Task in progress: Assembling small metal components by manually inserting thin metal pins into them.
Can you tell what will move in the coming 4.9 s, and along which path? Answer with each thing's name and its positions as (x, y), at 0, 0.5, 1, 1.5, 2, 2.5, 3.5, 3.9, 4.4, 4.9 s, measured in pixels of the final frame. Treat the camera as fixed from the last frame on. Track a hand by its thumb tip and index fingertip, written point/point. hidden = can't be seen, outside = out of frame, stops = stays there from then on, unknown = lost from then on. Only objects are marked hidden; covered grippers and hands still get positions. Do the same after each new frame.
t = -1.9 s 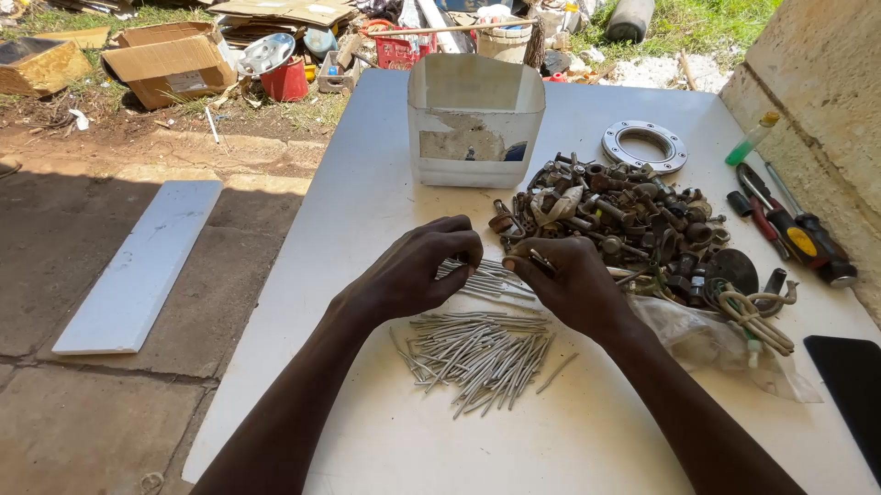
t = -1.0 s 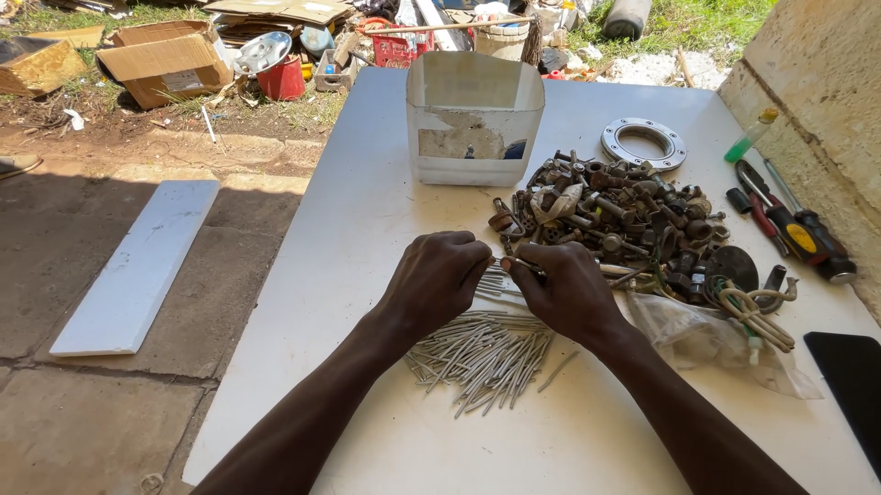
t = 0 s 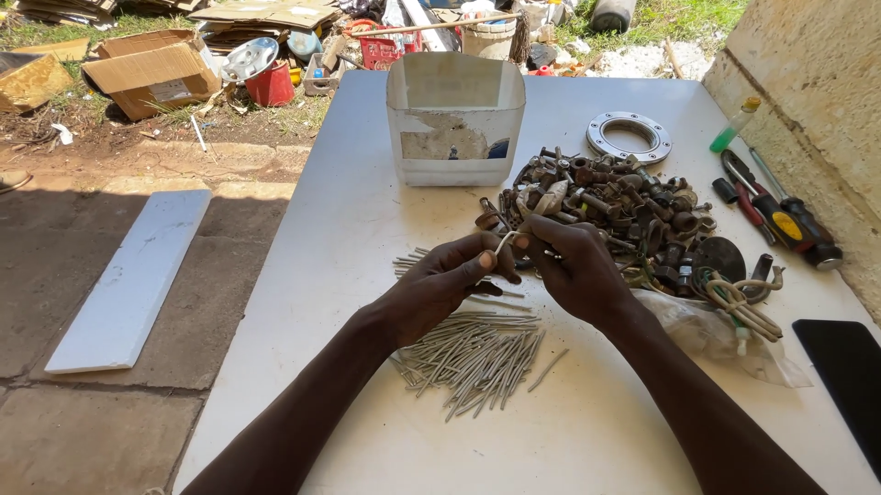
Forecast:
thin metal wire: (507, 238) (499, 237) (500, 227) (506, 238) (477, 239) (493, 240) (487, 254) (484, 247) (494, 239) (499, 241)
left hand: (494, 251)/(513, 262) (506, 253)/(528, 208) (514, 242)/(525, 203) (497, 261)/(514, 230) (452, 235)/(463, 236) (478, 249)/(464, 271) (457, 252)/(472, 256) (460, 251)/(466, 259) (474, 253)/(484, 263) (492, 254)/(486, 282)
right hand: (520, 235)/(522, 255) (507, 236)/(507, 263) (513, 223)/(498, 250) (523, 217)/(501, 252) (498, 243)/(494, 276) (519, 233)/(505, 259) (502, 251)/(487, 271) (502, 246)/(500, 271) (512, 223)/(505, 262) (515, 227)/(495, 258)

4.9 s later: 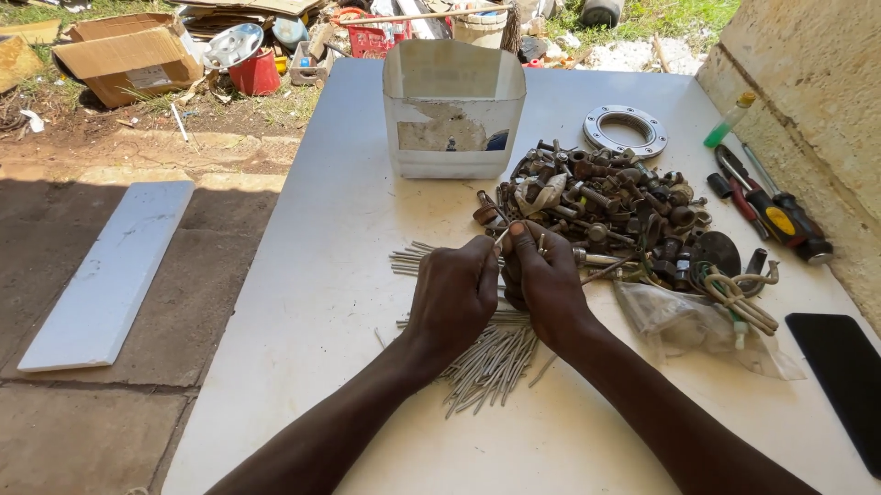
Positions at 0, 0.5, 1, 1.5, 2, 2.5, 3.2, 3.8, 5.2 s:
thin metal wire: (502, 235) (505, 238) (494, 273) (499, 231) (501, 231) hidden hidden hidden hidden
bunch of short metal pins: (542, 242) (561, 241) (554, 247) (546, 253) (544, 253) (565, 250) (556, 250) hidden (523, 270)
left hand: (495, 248)/(488, 277) (486, 245)/(479, 277) (477, 259)/(457, 282) (487, 237)/(479, 276) (486, 241)/(497, 273) (461, 236)/(472, 246) (452, 294)/(459, 296) (450, 256)/(448, 258) (474, 249)/(487, 247)
right hand: (518, 221)/(497, 252) (524, 230)/(516, 268) (517, 276)/(496, 273) (537, 206)/(537, 256) (530, 227)/(518, 234) (557, 209)/(543, 223) (533, 218)/(522, 238) (544, 224)/(532, 262) (489, 260)/(487, 271)

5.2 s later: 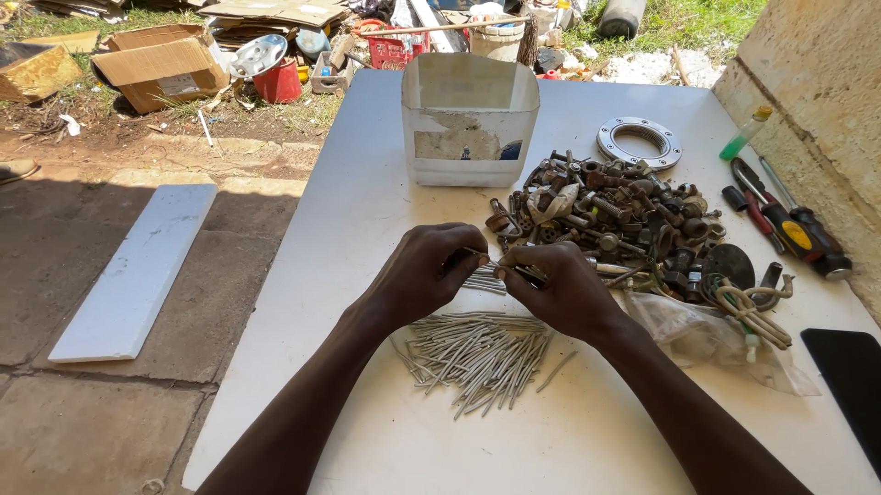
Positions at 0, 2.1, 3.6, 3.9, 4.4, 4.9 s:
bunch of short metal pins: (530, 275) (537, 274) (540, 254) hidden hidden hidden
thin metal wire: (491, 263) (473, 249) (503, 229) (508, 237) (511, 241) (508, 250)
right hand: (497, 265)/(495, 276) (507, 261)/(499, 272) (511, 243)/(511, 256) (543, 225)/(529, 246) (523, 233)/(512, 268) (523, 239)/(512, 272)

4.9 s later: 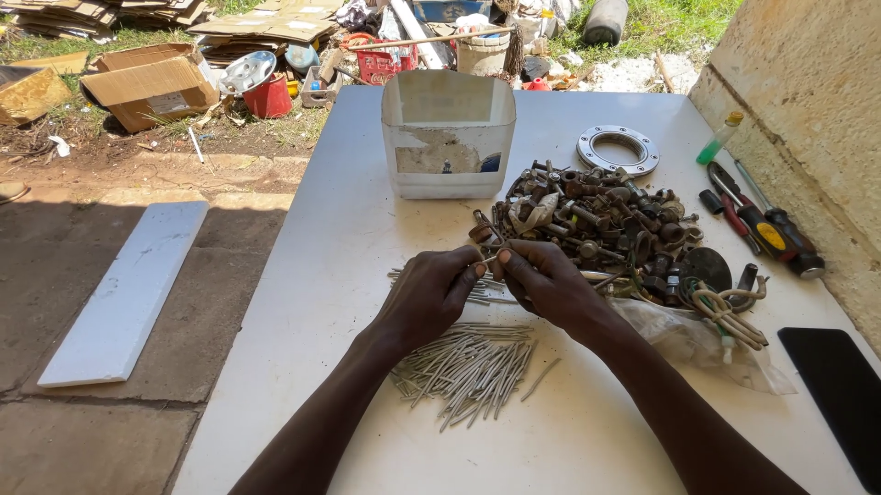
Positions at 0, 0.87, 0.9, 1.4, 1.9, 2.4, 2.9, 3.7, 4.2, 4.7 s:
thin metal wire: (490, 258) (500, 253) (499, 250) (479, 271) (495, 253) (482, 277) (504, 251) (489, 253) stops
left hand: (476, 264)/(489, 271) (491, 270)/(481, 285) (491, 265)/(487, 275) (448, 270)/(472, 276) (478, 275)/(484, 279) (454, 272)/(451, 286) (489, 276)/(488, 284) (468, 267)/(474, 282) (473, 261)/(482, 282) (473, 263)/(479, 292)
right hand: (504, 248)/(495, 280) (520, 234)/(501, 265) (520, 232)/(500, 263) (487, 263)/(495, 298) (512, 234)/(498, 268) (491, 269)/(490, 293) (515, 236)/(500, 264) (503, 243)/(485, 262) (509, 237)/(489, 269) (512, 244)/(497, 280)

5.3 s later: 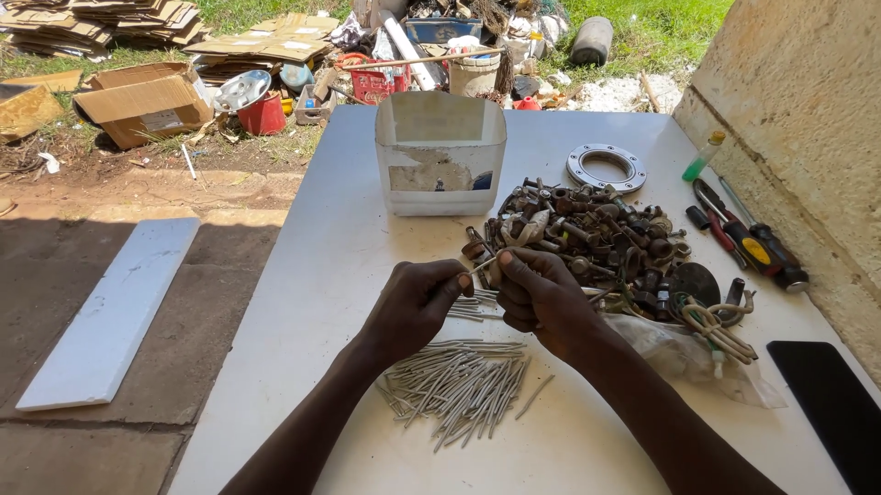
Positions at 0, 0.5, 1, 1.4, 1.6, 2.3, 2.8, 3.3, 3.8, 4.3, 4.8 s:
bunch of short metal pins: hidden (531, 283) (519, 303) (536, 293) (523, 289) (515, 297) (549, 222) hidden hidden hidden hidden
thin metal wire: (483, 265) (485, 267) (494, 286) hidden hidden hidden hidden hidden hidden hidden hidden
left hand: (466, 274)/(466, 305) (465, 272)/(482, 304) (486, 292)/(496, 321) (509, 329)/(498, 300) (522, 349)/(516, 252) (511, 333)/(509, 254) (468, 295)/(465, 262) (439, 283)/(447, 280) (418, 282)/(424, 283) (416, 282)/(428, 280) (431, 296)/(436, 296)
right hand: (504, 256)/(486, 284) (513, 252)/(498, 261) (510, 251)/(486, 281) (542, 239)/(530, 269) (527, 242)/(517, 281) (513, 250)/(501, 288) (535, 175)/(520, 221) (439, 137)/(435, 128) (461, 296)/(455, 287) (458, 308)/(458, 302) (470, 287)/(469, 290)

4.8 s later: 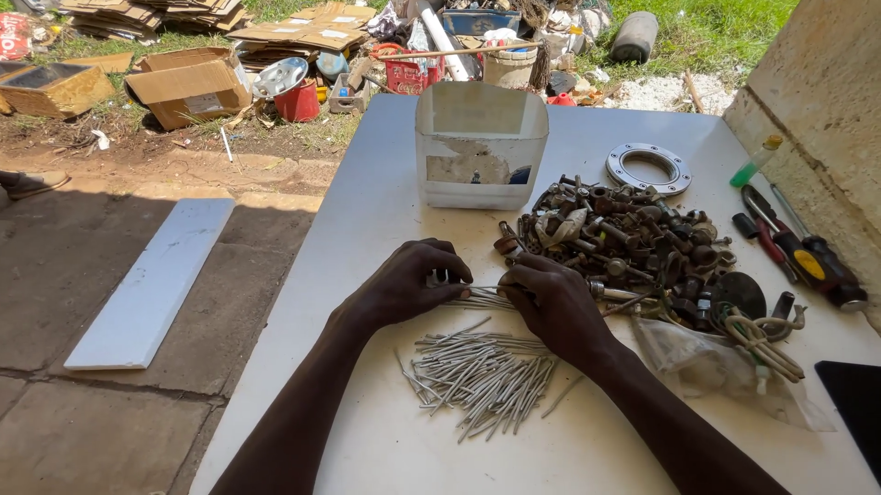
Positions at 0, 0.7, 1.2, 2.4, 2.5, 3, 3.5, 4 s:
thin metal wire: hidden (464, 235) (466, 229) (493, 275) (497, 272) (513, 271) (506, 262) (526, 255)
thin metal wire: hidden hidden (530, 276) (517, 245) (516, 241) hidden hidden hidden
left hand: (463, 288)/(469, 289) (439, 241)/(446, 253) (446, 244)/(455, 248) (491, 276)/(500, 273) (497, 276)/(507, 272) (501, 280)/(499, 289) (501, 275)/(500, 291) (509, 270)/(518, 271)
right hand: (503, 282)/(502, 285) (516, 291)/(516, 293) (524, 266)/(520, 268) (509, 273)/(508, 260) (512, 269)/(512, 272) (519, 265)/(529, 276) (518, 267)/(509, 284) (536, 255)/(518, 273)

